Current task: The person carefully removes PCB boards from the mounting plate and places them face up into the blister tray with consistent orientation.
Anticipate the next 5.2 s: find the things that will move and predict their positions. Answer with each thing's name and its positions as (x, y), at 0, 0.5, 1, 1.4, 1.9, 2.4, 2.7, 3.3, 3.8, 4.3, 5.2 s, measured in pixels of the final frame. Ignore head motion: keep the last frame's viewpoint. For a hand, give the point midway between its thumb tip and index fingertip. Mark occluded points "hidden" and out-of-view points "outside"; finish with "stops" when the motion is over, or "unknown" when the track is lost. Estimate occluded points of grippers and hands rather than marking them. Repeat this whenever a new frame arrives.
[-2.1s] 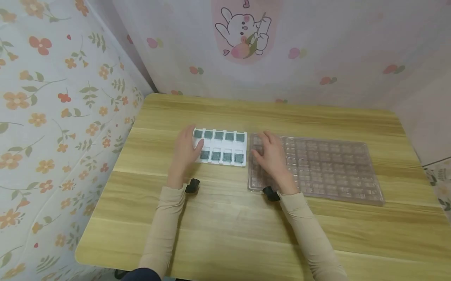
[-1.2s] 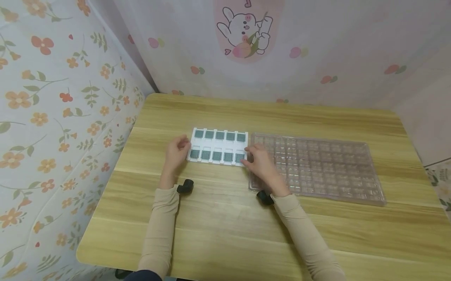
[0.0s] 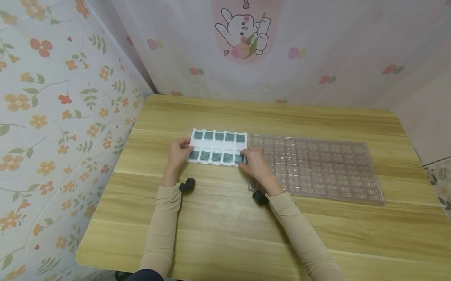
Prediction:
small green square PCB: (240, 159) (240, 159) (244, 156) (251, 153) (257, 149) (258, 143) (258, 141) stops
right hand: (243, 160) (243, 160) (247, 157) (253, 155) (260, 150) (261, 145) (261, 142) stops

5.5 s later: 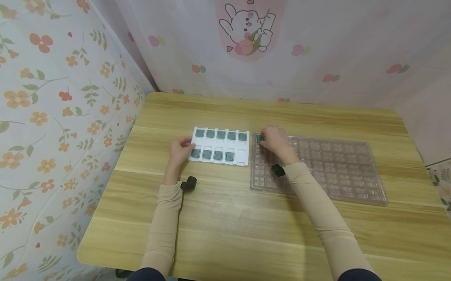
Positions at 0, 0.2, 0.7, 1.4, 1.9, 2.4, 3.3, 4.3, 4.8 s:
right hand: (263, 139) (263, 139) (262, 140) (259, 143) (254, 148) (250, 152) (243, 156) (234, 157) (232, 157)

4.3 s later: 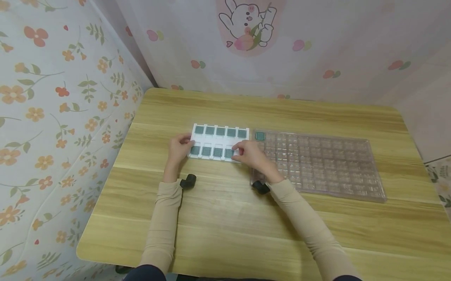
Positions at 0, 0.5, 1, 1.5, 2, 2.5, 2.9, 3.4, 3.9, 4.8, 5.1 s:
small green square PCB: (229, 153) (229, 153) (229, 153) (230, 153) (230, 152) (230, 152) (231, 152) (237, 147) (244, 144) (257, 142) (261, 141)
right hand: (234, 154) (232, 154) (232, 154) (233, 153) (233, 153) (233, 153) (234, 152) (240, 148) (247, 146) (260, 143) (265, 142)

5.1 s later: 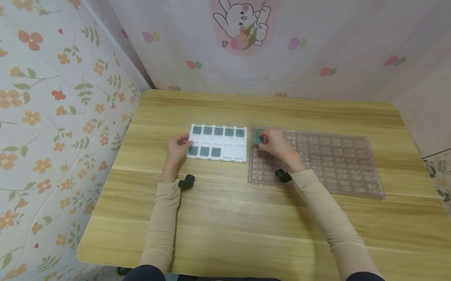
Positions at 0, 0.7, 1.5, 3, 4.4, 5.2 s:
small green square PCB: (259, 140) (267, 135) stops
right hand: (262, 141) (271, 136) (274, 134) (272, 134) (265, 138) (259, 140)

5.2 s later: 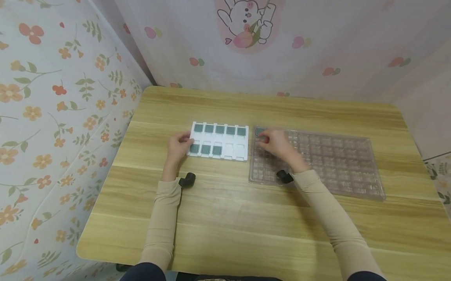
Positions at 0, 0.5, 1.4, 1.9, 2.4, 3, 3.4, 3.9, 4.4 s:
right hand: (261, 140) (255, 142) (245, 145) (240, 146) (235, 147) (229, 149) (226, 150) (222, 151) (221, 152)

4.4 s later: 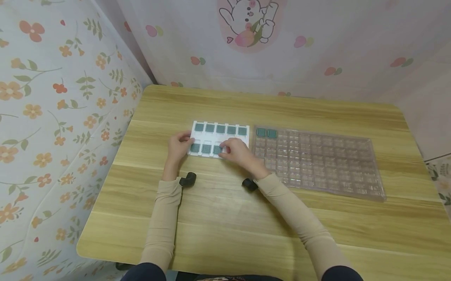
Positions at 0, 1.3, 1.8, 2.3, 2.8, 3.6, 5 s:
small green square PCB: (218, 150) (217, 150) (218, 149) (219, 148) (222, 146) (227, 145) (241, 142)
right hand: (221, 151) (221, 150) (221, 150) (222, 148) (226, 146) (230, 145) (245, 143)

